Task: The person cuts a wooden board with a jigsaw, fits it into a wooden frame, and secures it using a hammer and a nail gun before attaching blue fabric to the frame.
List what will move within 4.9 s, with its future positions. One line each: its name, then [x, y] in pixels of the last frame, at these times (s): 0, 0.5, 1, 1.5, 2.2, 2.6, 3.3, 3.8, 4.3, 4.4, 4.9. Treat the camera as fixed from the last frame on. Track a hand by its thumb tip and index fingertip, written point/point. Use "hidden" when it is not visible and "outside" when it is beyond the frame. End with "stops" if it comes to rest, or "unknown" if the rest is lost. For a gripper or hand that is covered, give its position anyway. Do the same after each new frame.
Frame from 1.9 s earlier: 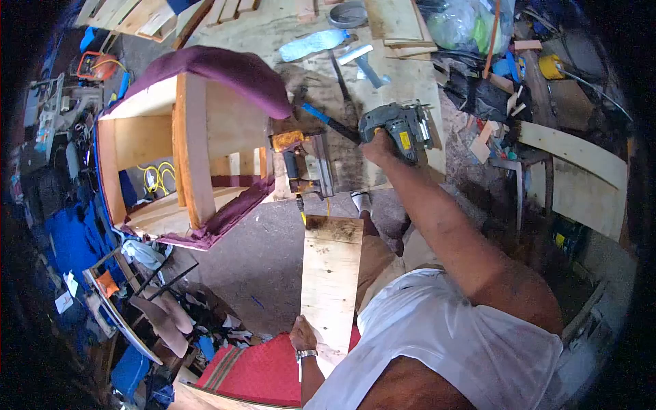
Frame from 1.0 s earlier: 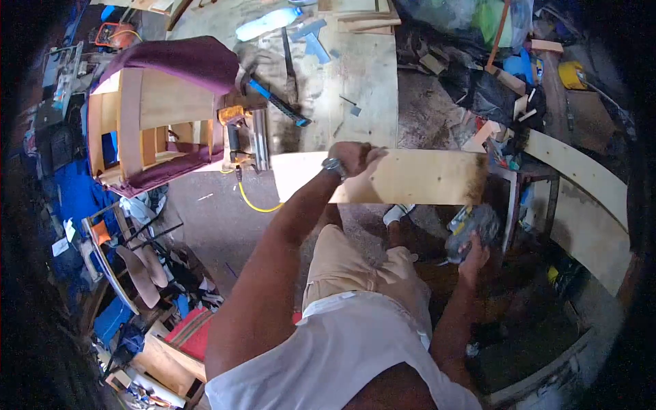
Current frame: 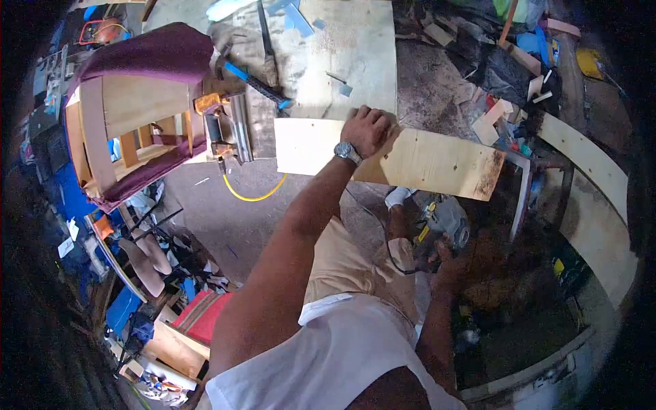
grey and yellow jigsaw: [444, 223] [437, 211] [428, 205] [428, 199] [432, 191] [425, 218] [408, 190] [407, 191] [409, 189] [409, 190] [403, 187]
light plywood board: [387, 157] [401, 150] [395, 147] [388, 145] [385, 125] [386, 126] [373, 123] [365, 123] [367, 126] [368, 125] [373, 123]
left hand: [386, 128]/[384, 117] [353, 139]/[347, 119] [356, 139]/[346, 114] [363, 186]/[367, 153] [344, 156]/[369, 116] [365, 114]/[355, 86] [358, 107]/[354, 84] stops
right hand: [439, 244]/[449, 237] [437, 228]/[441, 220] [430, 224]/[431, 215] [424, 213]/[427, 204] [427, 212]/[429, 203] [416, 244]/[422, 240] [400, 218]/[404, 222] [396, 219]/[410, 217] [397, 220]/[406, 218] [400, 220]/[409, 218] [390, 215]/[402, 214]

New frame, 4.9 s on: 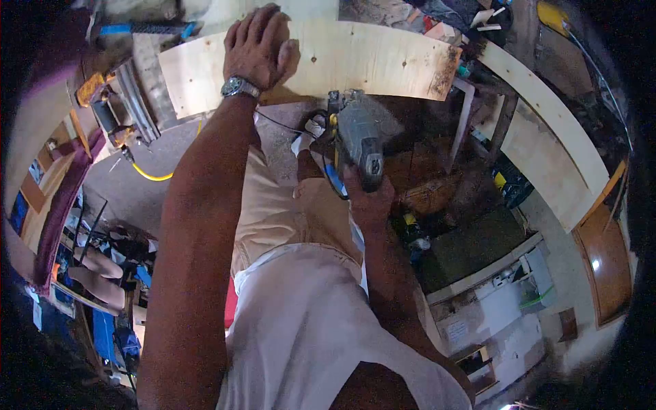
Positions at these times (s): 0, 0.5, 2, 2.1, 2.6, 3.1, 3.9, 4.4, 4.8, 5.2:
grey and yellow jigsaw: [357, 135] [360, 134] [359, 131] [359, 131] [362, 130] [363, 127] [362, 125] stops
light plywood board: [311, 60] [323, 58] [298, 61] [300, 60] [305, 57] [300, 57] [318, 53] [322, 51] stops
right hand: [346, 172]/[358, 167] [349, 168]/[364, 165] [356, 160]/[365, 159] [354, 160]/[363, 162] [358, 155]/[366, 156] [360, 155]/[367, 154] [356, 157]/[371, 152] [354, 160]/[371, 154] [354, 159]/[371, 151] [356, 156]/[372, 147]

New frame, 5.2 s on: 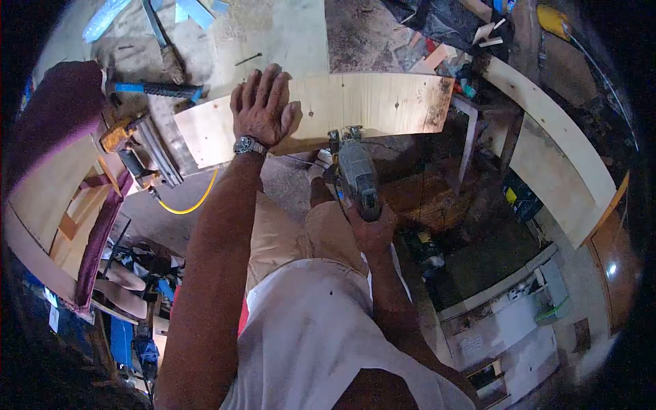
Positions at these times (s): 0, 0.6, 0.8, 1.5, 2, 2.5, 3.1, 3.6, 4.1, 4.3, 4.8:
grey and yellow jigsaw: [357, 172] [357, 170] [357, 169] [357, 167] [356, 165] [357, 164] [356, 161] [357, 160] [357, 157] stops
right hand: [349, 206]/[364, 196] [347, 204]/[363, 193] [348, 204]/[362, 194] [349, 202]/[364, 191] [348, 199]/[362, 191] [347, 198]/[363, 192] [345, 196]/[359, 190] [346, 194]/[361, 188] [345, 191]/[361, 188] [344, 190]/[359, 187] [348, 191]/[367, 181]

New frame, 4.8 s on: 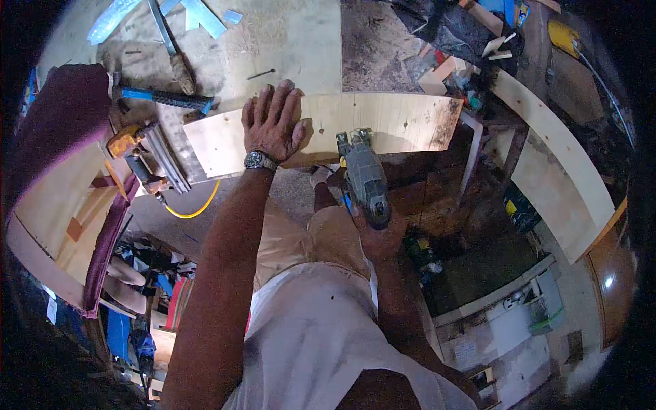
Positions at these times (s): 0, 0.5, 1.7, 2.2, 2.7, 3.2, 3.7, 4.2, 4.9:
grey and yellow jigsaw: [365, 176] [365, 174] [366, 169] [366, 168] [367, 166] [367, 162] [367, 158] [368, 155] [368, 152]
right hand: [355, 211]/[373, 202] [355, 210]/[367, 203] [354, 206]/[370, 198] [354, 205]/[372, 196] [354, 202]/[369, 194] [355, 197]/[372, 191] [354, 194]/[371, 186] [356, 190]/[378, 188] [354, 191]/[372, 190]

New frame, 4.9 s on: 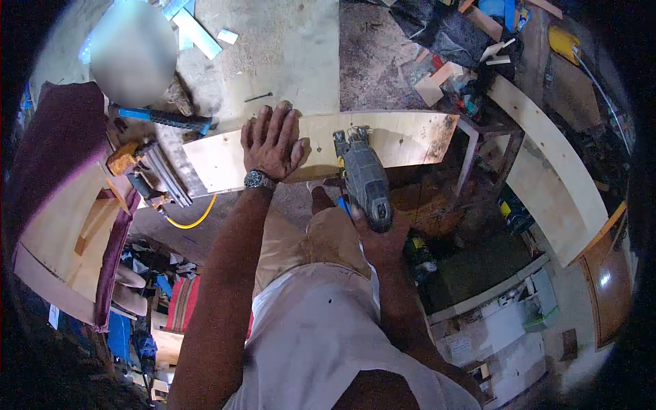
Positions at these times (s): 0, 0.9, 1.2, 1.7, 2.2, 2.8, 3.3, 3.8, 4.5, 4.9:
grey and yellow jigsaw: [364, 175] [365, 171] [365, 169] [366, 168] [365, 166] [365, 162] [366, 160] [368, 160] [371, 158] [367, 168]
light plywood board: [321, 147] [321, 145] [320, 144] [321, 145] [321, 145] [321, 144] [320, 144] [320, 144] [263, 155] [263, 162]
right hand: [350, 214]/[367, 211] [352, 207]/[372, 208] [353, 206]/[370, 204] [354, 205]/[373, 200] [354, 205]/[371, 198] [355, 200]/[373, 197] [355, 199]/[372, 193] [360, 199]/[373, 194] [363, 194]/[386, 186] [362, 195]/[375, 188]

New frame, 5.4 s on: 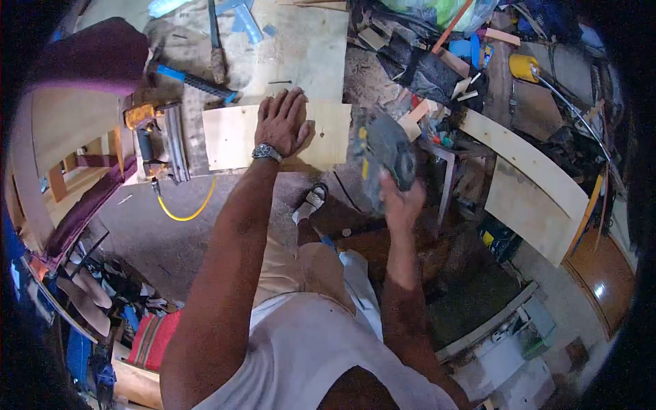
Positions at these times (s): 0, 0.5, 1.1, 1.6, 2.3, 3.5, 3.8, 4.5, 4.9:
grey and yellow jigsaw: [384, 154] [391, 260] [376, 265] [279, 158] [273, 141] [261, 143] stops
light plywood board: [277, 136] [274, 142] [249, 164] [181, 309] [218, 348] hidden hidden hidden hidden
left hand: [306, 123]/[302, 95] [261, 157]/[256, 106] [235, 182]/[228, 172] [189, 326]/[184, 321] [231, 357]/[230, 357] unknown
right hand: [384, 171]/[394, 165] [422, 256]/[410, 257] [390, 256]/[392, 251] [274, 195]/[284, 169] [257, 174]/[260, 144] unknown

